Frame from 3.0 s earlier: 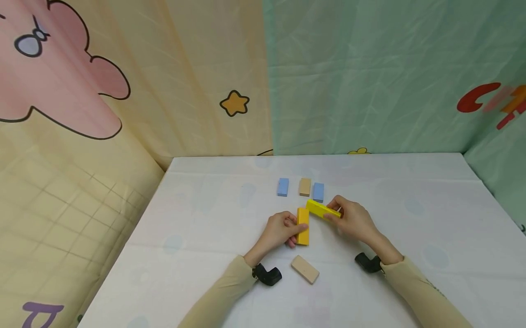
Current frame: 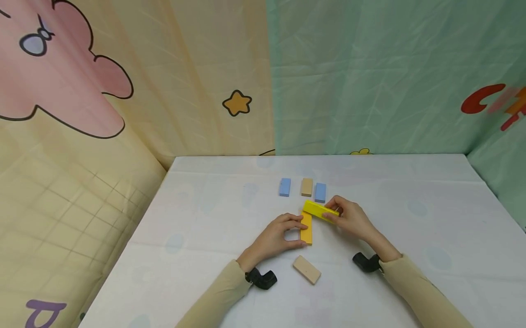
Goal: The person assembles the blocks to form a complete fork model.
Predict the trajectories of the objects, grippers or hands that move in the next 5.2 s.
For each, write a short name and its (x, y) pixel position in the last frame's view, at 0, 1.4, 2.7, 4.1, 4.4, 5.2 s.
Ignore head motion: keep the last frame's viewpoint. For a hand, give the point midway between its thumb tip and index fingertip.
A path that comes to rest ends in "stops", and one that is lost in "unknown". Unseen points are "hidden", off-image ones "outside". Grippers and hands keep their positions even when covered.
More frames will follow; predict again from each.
long yellow block: (321, 211) (308, 205) stops
right hand: (325, 214) (310, 205) (311, 207) stops

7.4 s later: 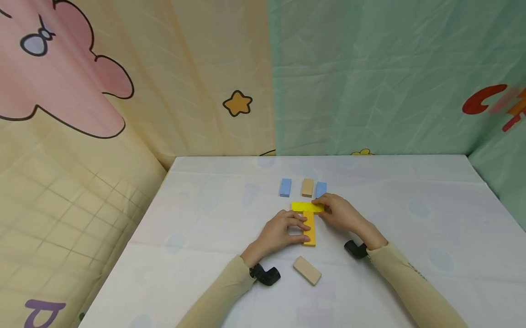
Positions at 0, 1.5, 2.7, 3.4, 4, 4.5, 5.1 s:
large natural wood block: (307, 271) (307, 271) (307, 271) (312, 267) (314, 266) (313, 263) (312, 261)
right hand: (315, 210) (316, 234) (311, 278) (310, 273) stops

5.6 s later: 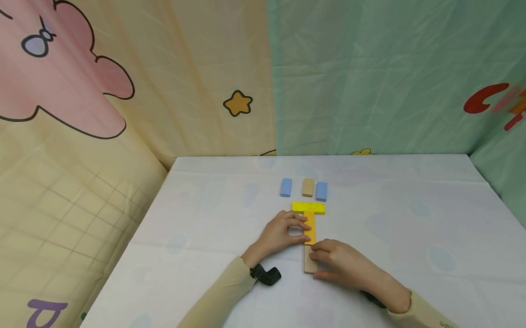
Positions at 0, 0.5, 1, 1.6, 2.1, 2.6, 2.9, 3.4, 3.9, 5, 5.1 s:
right hand: (311, 269) (311, 269) (311, 268) (310, 267) (317, 260) (319, 256) (319, 255) (320, 254) (323, 242) (326, 196) (325, 194)

